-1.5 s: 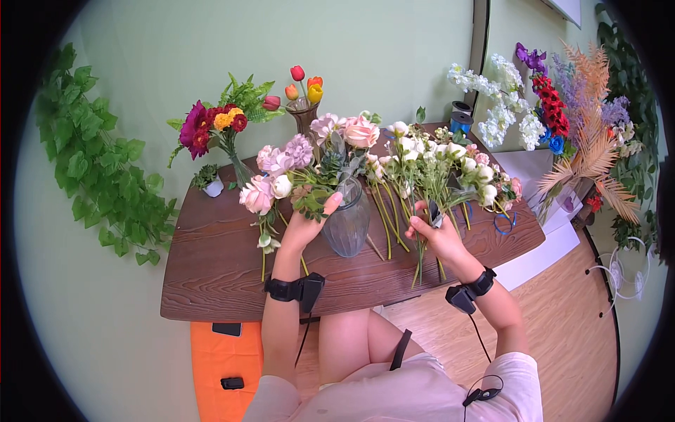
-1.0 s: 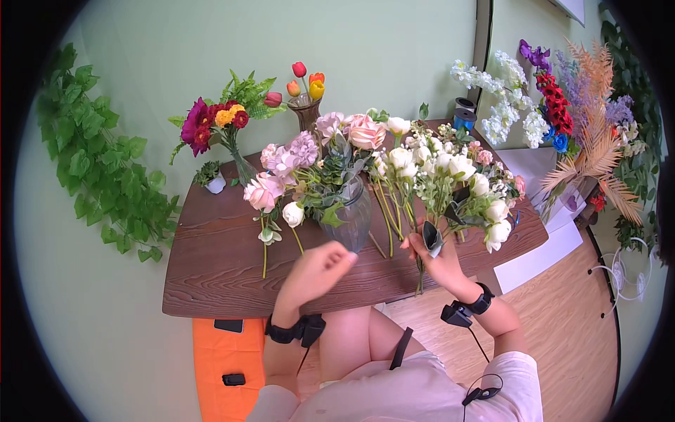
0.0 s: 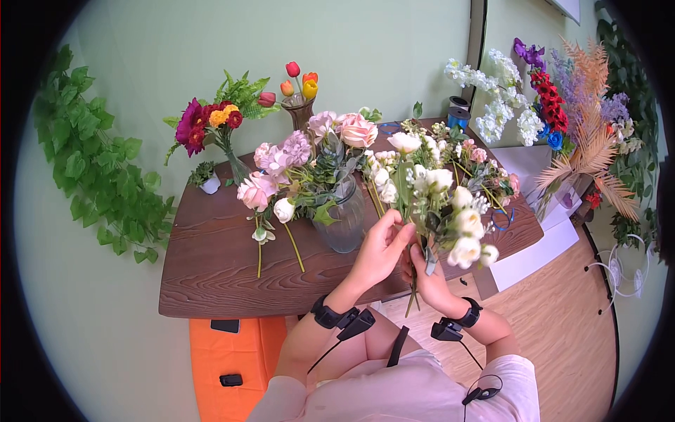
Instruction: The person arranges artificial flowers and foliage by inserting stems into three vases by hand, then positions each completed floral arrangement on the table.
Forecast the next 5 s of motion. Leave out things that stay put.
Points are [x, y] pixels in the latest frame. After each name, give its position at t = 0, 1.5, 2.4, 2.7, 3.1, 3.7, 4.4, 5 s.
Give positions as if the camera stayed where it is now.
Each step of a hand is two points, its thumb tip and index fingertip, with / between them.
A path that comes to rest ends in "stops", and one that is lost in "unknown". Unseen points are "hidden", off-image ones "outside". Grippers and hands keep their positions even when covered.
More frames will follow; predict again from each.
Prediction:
white rose bunch with dark leaves and tag: [441, 216] [467, 162] [449, 81] [398, 99] [333, 136] [327, 165] [322, 161] [323, 172]
pink and lilac flower bunch: [319, 156] [319, 156] [304, 142] [297, 143] [286, 145] [310, 136] [323, 131] [319, 135]
left hand: [412, 228]/[408, 231] [376, 243]/[362, 238] [327, 169]/[320, 160] [325, 164]/[317, 154] [318, 169]/[318, 159] [305, 193]/[307, 163] [316, 178]/[312, 164] [350, 203]/[337, 170]
right hand: [409, 248]/[403, 254] [433, 185]/[421, 198] [378, 78]/[372, 89] [341, 119]/[342, 123] [315, 180]/[332, 171] [333, 198]/[329, 184] [358, 190]/[356, 158] [341, 194]/[344, 182]

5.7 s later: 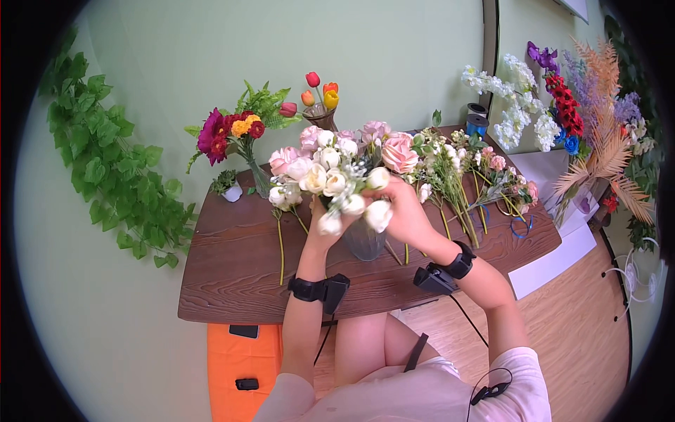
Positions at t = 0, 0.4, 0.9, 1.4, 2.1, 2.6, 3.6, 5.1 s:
white rose bunch with dark leaves and tag: [337, 181] [321, 184] [322, 184] [321, 184] [317, 179] [310, 185] [312, 196] [315, 210]
white bud bunch with baby's breath: [439, 169] [439, 169] [443, 169] [454, 156] [529, 107] [385, 127] [365, 161] [362, 177]
left hand: [359, 210]/[349, 187] [357, 199]/[346, 182] [360, 200]/[346, 177] [360, 199]/[349, 182] [360, 196]/[344, 170] [356, 193]/[345, 177] [361, 202]/[347, 180] [335, 214]/[325, 193]
right hand: [362, 209]/[361, 197] [396, 201]/[389, 199] [450, 202]/[460, 195] [461, 174]/[469, 172] [477, 146]/[465, 146] [373, 186]/[376, 176] [378, 190]/[384, 195] [379, 196]/[379, 174]

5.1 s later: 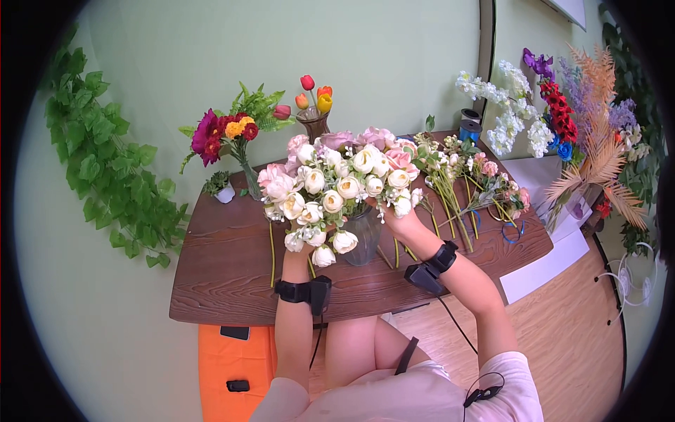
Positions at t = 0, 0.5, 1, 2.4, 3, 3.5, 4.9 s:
cream peony bunch with pale green stems: [441, 169] [441, 169] [441, 172] [445, 134] [475, 127] [478, 168] [469, 200]
pink and lilac flower bunch: [343, 148] [348, 148] [355, 140] stops
left hand: [326, 217]/[316, 196] [329, 210]/[320, 192] [327, 219]/[324, 201] [335, 209]/[325, 195] [335, 238]/[327, 220] [429, 257]/[440, 265] [458, 242]/[454, 220]
right hand: [370, 200]/[370, 178] [365, 203]/[371, 176] [428, 203]/[430, 193] [469, 173]/[474, 167] [481, 176]/[484, 173] [487, 222]/[489, 213] [456, 255]/[463, 236]

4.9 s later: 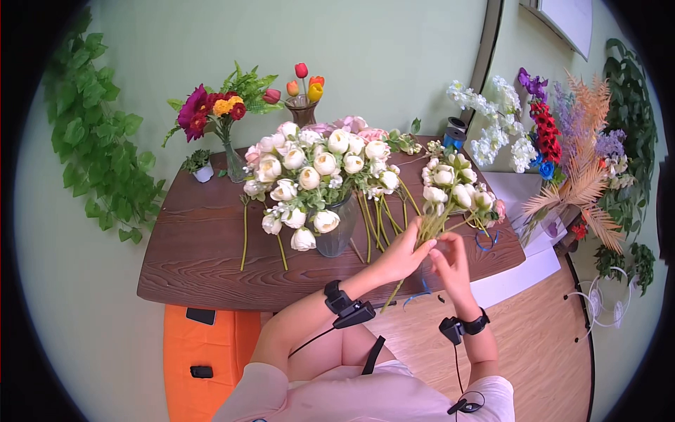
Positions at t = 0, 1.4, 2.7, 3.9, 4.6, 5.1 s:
white rose bunch with dark leaves and tag: [288, 200] [280, 189] [285, 195] [277, 187] [285, 201] [270, 189]
white bud bunch with baby's breath: [337, 161] [325, 157] [312, 160] [303, 146] [306, 159] [293, 150]
cream peony bunch with pale green stems: [448, 200] [498, 142] [370, 168] [366, 151] [367, 156] [361, 155]
pink and lilac flower bunch: [343, 128] [347, 130] [332, 121] hidden [289, 127] [312, 118]
left hand: [433, 240]/[431, 219] [334, 187]/[326, 158] [327, 183]/[321, 163] [324, 186]/[318, 164] [323, 205]/[316, 179] [324, 185]/[314, 161]
right hand: [430, 253]/[438, 236] [448, 156]/[452, 135] [346, 193]/[352, 163] [340, 181]/[344, 164] [340, 186]/[353, 165] [347, 200]/[352, 171]

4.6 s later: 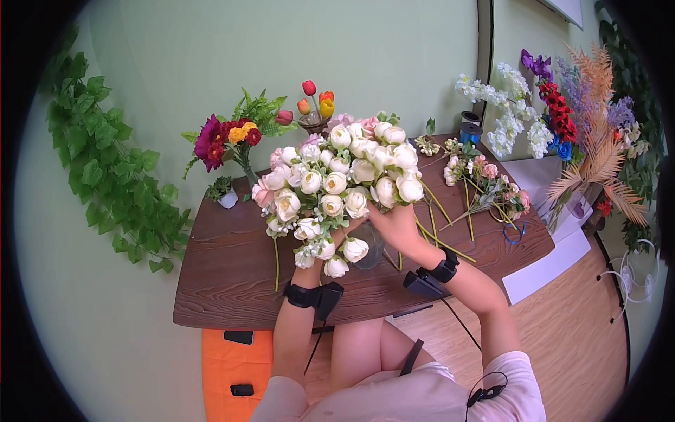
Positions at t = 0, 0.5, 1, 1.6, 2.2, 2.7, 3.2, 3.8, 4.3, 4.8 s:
white rose bunch with dark leaves and tag: [311, 222] [296, 212] [306, 218] [306, 221] [304, 224] [307, 225] [306, 225] [305, 225] [305, 225] [301, 220]
white bud bunch with baby's breath: [327, 179] [313, 172] [320, 173] [314, 176] [314, 179] [317, 178] [318, 179] [316, 178] [316, 178] [310, 172]
cream peony bunch with pale green stems: [386, 169] [380, 169] [380, 172] [369, 171] [369, 170] [371, 168] [372, 169] [370, 169] [370, 168] [364, 161]
pink rose bunch with succulent: [494, 188] [494, 188] [494, 188] [494, 188] [494, 188] [494, 188] [494, 188] [494, 188] [499, 186] [503, 124]
pink and lilac flower bunch: [306, 148] [328, 137] [351, 126] [356, 125] [353, 126] [353, 126] [354, 125] [353, 124] stops
small white flower sprig: hidden hidden [513, 209] [513, 209] [508, 203] [504, 198] [464, 154] stops
left hand: [349, 222]/[340, 196] [348, 203]/[335, 180] [379, 197]/[367, 166] [378, 217]/[365, 186] [373, 209]/[356, 180] [369, 214]/[354, 184] [369, 215]/[354, 186] [368, 205]/[352, 178] [363, 213]/[347, 186] [372, 208]/[356, 180]
right hand: [363, 201]/[374, 179] [372, 216]/[373, 186] [368, 214]/[370, 185] [423, 210]/[418, 195] [498, 206]/[499, 204] [496, 203]/[497, 203] [478, 185]/[483, 186] [448, 195]/[454, 200] [478, 189]/[479, 195] [492, 162]/[489, 161]

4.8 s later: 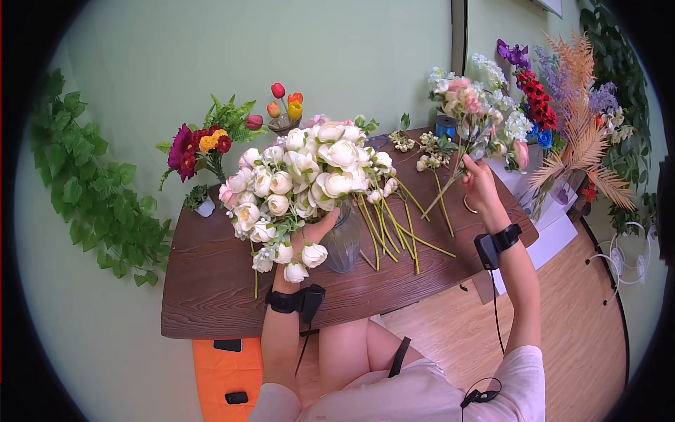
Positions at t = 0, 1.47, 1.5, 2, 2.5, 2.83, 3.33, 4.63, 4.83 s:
white rose bunch with dark leaves and tag: [269, 228] [270, 234] [270, 235] [278, 245] [285, 245] [288, 245] hidden hidden hidden
white bud bunch with baby's breath: [275, 178] [272, 183] [271, 184] [274, 195] [287, 191] [289, 189] hidden hidden hidden
cream peony bunch with pale green stems: [329, 164] [301, 148] [306, 148] [314, 152] [316, 150] [305, 153] hidden hidden hidden
pink rose bunch with succulent: [475, 116] [372, 188] [365, 187] [365, 188] [371, 178] [378, 162] [379, 165] [379, 177] [369, 180]
pink and lilac flower bunch: [313, 123] [234, 200] [234, 202] [233, 211] [238, 205] [239, 205] hidden hidden hidden
right hand: [466, 155]/[464, 155] [360, 204]/[350, 189] [358, 204]/[347, 191] [348, 203]/[344, 192] [347, 222]/[340, 199] [338, 202]/[336, 181] [341, 198]/[335, 186] [345, 205]/[337, 189] [341, 220]/[333, 204]

